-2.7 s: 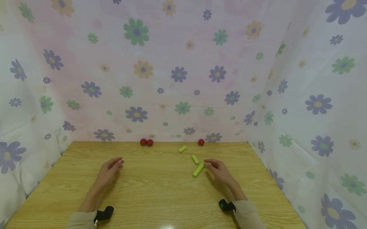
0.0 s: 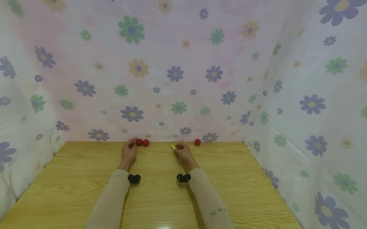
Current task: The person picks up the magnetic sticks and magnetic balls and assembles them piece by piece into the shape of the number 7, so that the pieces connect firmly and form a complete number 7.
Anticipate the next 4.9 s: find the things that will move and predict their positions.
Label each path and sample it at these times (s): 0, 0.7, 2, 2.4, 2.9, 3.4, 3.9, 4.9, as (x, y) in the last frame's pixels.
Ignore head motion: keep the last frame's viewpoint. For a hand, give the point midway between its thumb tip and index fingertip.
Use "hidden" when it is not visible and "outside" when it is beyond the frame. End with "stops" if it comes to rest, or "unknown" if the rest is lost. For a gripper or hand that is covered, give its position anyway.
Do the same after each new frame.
short yellow-green magnetic stick: (174, 148) (173, 149) (174, 149) (174, 149) (173, 150) (173, 150) (169, 151) (165, 153)
red magnetic ball: (139, 142) (141, 142) (141, 142) (138, 140) (139, 143) (140, 148) (150, 152) (155, 155)
left hand: (138, 143) (141, 142) (144, 142) (140, 141) (142, 144) (144, 149) (152, 153) (158, 156)
right hand: (178, 149) (178, 150) (178, 150) (178, 150) (178, 150) (178, 149) (174, 150) (170, 153)

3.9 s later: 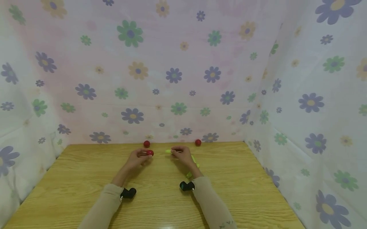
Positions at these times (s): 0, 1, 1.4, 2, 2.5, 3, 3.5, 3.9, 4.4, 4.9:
short yellow-green magnetic stick: (169, 151) (165, 154) (164, 157) (162, 158) (163, 159) stops
red magnetic ball: (150, 153) (156, 156) (155, 158) stops
left hand: (153, 154) (159, 157) (158, 160) stops
right hand: (175, 151) (171, 154) (170, 156) (168, 157) (169, 158) (169, 158) (175, 154) (187, 148) (201, 145) (206, 146)

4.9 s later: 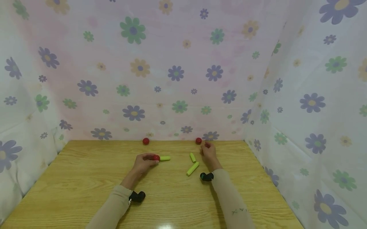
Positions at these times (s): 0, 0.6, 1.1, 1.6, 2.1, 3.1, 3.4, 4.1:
red magnetic ball: (198, 141) (198, 141) (197, 141) (188, 143) (179, 144) (180, 145) (179, 146) (178, 152)
right hand: (207, 144) (203, 143) (202, 142) (195, 141) (183, 144) (180, 147) (180, 147) (182, 150)

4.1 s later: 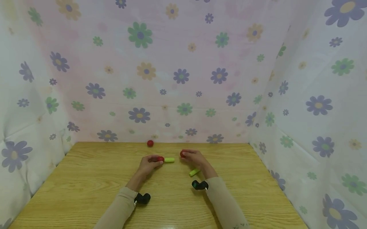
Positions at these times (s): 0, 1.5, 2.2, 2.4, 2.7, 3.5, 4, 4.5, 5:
red magnetic ball: (183, 154) (178, 157) stops
right hand: (186, 153) (182, 156) (183, 156) (183, 156) (184, 156) (195, 153) (206, 162) (206, 170) (202, 170)

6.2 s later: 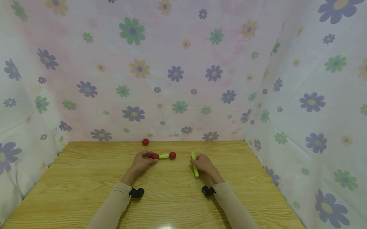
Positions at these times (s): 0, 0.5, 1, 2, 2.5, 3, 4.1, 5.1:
long yellow-green magnetic stick: (196, 170) (193, 169) (192, 171) (186, 164) (179, 169) (173, 168) stops
short yellow-green magnetic stick: (193, 156) (186, 144) stops
right hand: (197, 164) (200, 163) (196, 167) (191, 165) (182, 171) (175, 169) stops

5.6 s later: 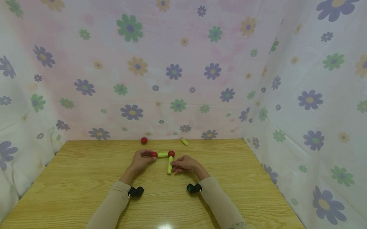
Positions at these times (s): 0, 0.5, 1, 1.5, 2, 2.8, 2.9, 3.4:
right hand: (174, 166) (175, 165) (178, 160) (188, 149) (192, 144) (190, 144) (191, 145) (193, 144)

